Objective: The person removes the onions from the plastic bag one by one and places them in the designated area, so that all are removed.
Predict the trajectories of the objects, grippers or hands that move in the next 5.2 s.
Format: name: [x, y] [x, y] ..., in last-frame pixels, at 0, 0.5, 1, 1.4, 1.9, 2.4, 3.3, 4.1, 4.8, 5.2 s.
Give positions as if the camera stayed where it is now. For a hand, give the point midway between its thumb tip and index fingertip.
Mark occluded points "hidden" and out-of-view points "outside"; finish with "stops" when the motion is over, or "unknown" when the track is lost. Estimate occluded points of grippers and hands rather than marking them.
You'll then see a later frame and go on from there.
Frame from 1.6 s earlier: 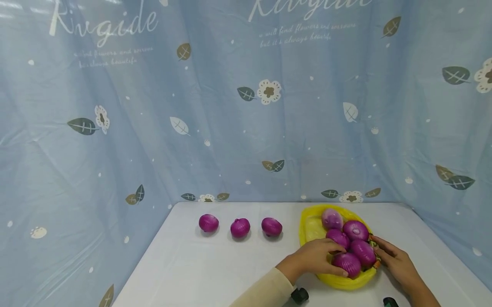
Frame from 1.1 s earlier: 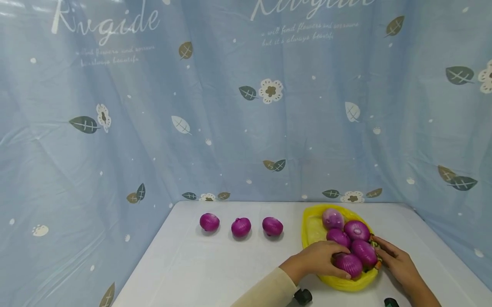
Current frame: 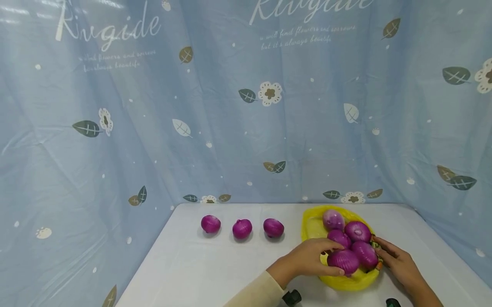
purple onion: [343, 262] [324, 260] [307, 260] [288, 258] [274, 254] [267, 255] [273, 258] stops
left hand: [344, 264] [325, 261] [307, 261] [288, 257] [275, 252] [267, 253] [274, 258] [274, 261] [292, 249] [309, 250]

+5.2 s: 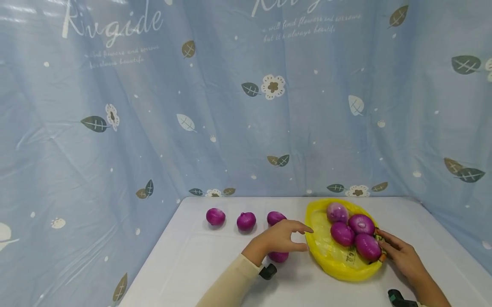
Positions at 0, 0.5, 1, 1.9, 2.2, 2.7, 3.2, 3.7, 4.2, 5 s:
purple onion: [342, 235] [342, 235] [342, 235] [344, 235] [344, 236] [344, 235] [344, 233] [340, 236] [335, 235] [320, 234]
left hand: [311, 243] [334, 238] [347, 242] [350, 236] [350, 238] [352, 236] [352, 236] [346, 237] [341, 237] [324, 234]

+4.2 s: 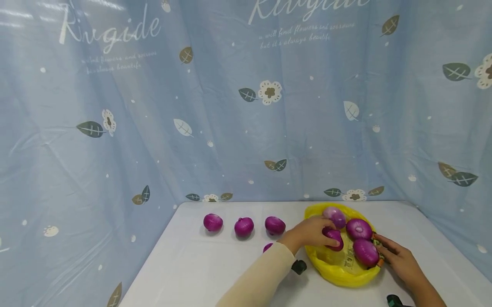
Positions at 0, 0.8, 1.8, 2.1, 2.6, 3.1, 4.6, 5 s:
purple onion: [332, 239] [317, 238] [291, 234] [281, 234] [269, 233] [254, 237] [235, 252] [235, 253]
left hand: [338, 241] [322, 239] [294, 233] [286, 233] [272, 232] [255, 236] [236, 252] [236, 256]

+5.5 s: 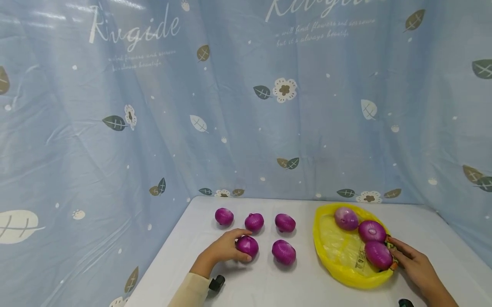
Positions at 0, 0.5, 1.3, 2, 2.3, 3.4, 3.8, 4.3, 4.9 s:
left hand: [249, 248] [260, 234] [285, 233] [316, 237] [331, 241] [369, 249] [377, 251] [382, 256] [380, 259]

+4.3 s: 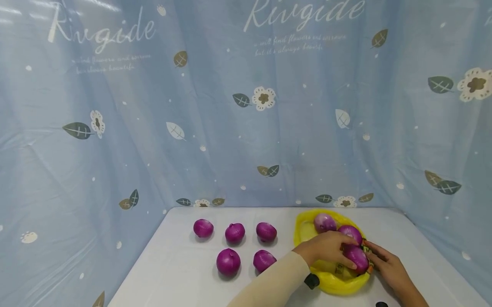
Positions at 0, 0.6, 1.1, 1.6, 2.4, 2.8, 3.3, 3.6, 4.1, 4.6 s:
purple onion: [356, 259] [355, 260] [351, 259] [347, 258] [338, 254] [325, 252] [314, 253] [303, 249] [285, 244] [260, 242]
left hand: [359, 259] [358, 262] [356, 263] [352, 259] [343, 257] [330, 255] [318, 254] [308, 250] [287, 244] [263, 241]

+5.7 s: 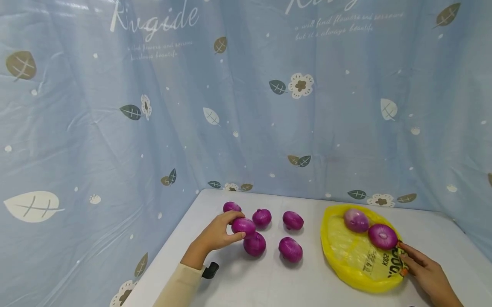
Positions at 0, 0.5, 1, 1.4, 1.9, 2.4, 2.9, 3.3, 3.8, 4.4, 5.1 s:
purple onion: [244, 228] [230, 230] [221, 233] stops
left hand: [243, 228] [230, 229] [221, 232] [219, 233] [220, 234] [222, 229] [241, 216] [258, 213] [286, 212] [322, 218] [350, 231]

